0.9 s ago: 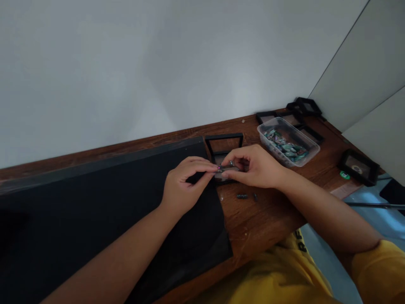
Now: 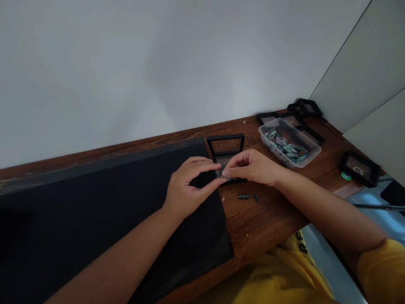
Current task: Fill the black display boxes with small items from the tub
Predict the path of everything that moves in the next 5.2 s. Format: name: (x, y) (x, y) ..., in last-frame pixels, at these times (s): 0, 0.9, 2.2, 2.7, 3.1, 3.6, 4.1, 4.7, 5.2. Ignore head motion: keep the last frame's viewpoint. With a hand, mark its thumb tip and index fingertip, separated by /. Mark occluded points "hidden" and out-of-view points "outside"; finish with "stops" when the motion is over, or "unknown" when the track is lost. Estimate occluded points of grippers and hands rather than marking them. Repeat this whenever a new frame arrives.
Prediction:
black and silver patterned press-on nail: hidden (233, 165) (231, 163) (231, 163) (231, 165) (230, 164) (228, 163) stops
left hand: (223, 174)/(221, 167) (214, 169)/(218, 167) (219, 173)/(221, 167) (216, 170)/(219, 166) (218, 173)/(222, 169) (218, 172)/(221, 166) (215, 168)/(216, 161) (200, 174)/(207, 165) (209, 177)/(206, 168)
right hand: (218, 178)/(223, 178) (236, 165)/(232, 164) (236, 164)/(236, 165) (241, 164)/(236, 163) (235, 168)/(231, 164) (233, 166)/(232, 162) (230, 166)/(229, 163) (228, 164)/(226, 159) (232, 164)/(230, 161)

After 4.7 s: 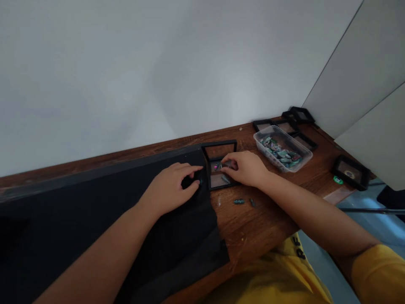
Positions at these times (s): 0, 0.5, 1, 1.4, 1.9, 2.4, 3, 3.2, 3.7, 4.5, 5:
teal press-on nail: hidden (202, 181) (202, 179) (201, 174) (207, 173) (208, 171) (215, 175) (216, 179) (219, 179) (217, 175) hidden
left hand: (197, 179)/(204, 170) (205, 182)/(203, 174) (208, 181)/(203, 175) (205, 177)/(203, 172) (205, 173)/(206, 172) (205, 171)/(206, 173) (210, 174)/(216, 172) (211, 177)/(216, 176) (216, 180)/(217, 178) (217, 179)/(212, 173) (215, 178)/(218, 176)
right hand: (225, 169)/(223, 164) (228, 169)/(227, 167) (227, 167)/(226, 162) (225, 165)/(227, 165) (225, 167)/(226, 167) (221, 169)/(221, 168) (216, 180)/(220, 180) (213, 188)/(219, 187) (210, 195)/(220, 187) (213, 179)/(220, 179) (233, 159)/(236, 166)

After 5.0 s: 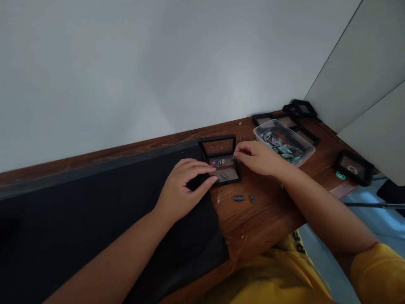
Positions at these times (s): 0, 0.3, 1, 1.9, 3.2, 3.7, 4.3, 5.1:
left hand: (213, 175)/(216, 172) (212, 173)/(214, 169) (212, 173)/(213, 168) (220, 183)/(223, 181) (218, 179)/(220, 180) (216, 179)/(218, 178) (213, 176)/(213, 179) (203, 177)/(214, 169)
right hand: (233, 155)/(235, 162) (235, 156)/(235, 162) (227, 158)/(227, 162) (229, 162)/(226, 161) (224, 179)/(218, 178) (229, 172)/(220, 171) (233, 166)/(223, 166) (239, 165)/(224, 164)

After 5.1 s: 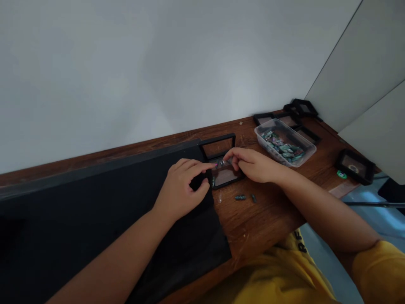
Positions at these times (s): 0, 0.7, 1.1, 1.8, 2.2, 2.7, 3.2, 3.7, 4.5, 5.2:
left hand: (205, 176)/(216, 169) (214, 179)/(219, 178) (212, 177)/(211, 178) (216, 181)/(223, 179) (218, 182)/(224, 180) (216, 178)/(220, 176) stops
right hand: (240, 164)/(225, 164) (233, 164)/(223, 162) (233, 165)/(230, 165) (231, 170)/(227, 174) (233, 175)/(228, 178) (235, 178)/(229, 181) (234, 168)/(226, 171) (239, 160)/(233, 165) (238, 159)/(231, 161) (239, 170)/(232, 157)

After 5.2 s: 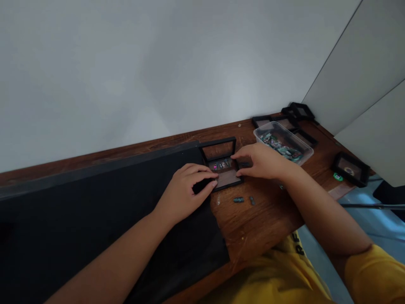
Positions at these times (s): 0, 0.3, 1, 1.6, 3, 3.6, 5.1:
right hand: (237, 172)/(230, 159) (248, 168)/(235, 159) (243, 167)/(239, 164) (238, 163)/(231, 168) (234, 163)/(226, 160) (239, 161)/(232, 158) (243, 159)/(242, 160)

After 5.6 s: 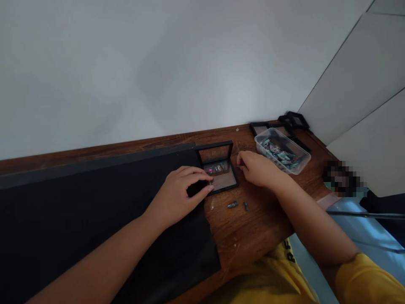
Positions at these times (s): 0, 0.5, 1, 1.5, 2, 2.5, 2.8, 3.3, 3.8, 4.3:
right hand: (245, 166)/(238, 166) (246, 164)/(240, 161) (241, 173)/(239, 168) (235, 169)/(237, 170) (231, 168)/(234, 168) (231, 170)/(226, 168) (231, 169)/(224, 168) (231, 167)/(225, 166) (232, 166)/(225, 164) (231, 167)/(227, 162)

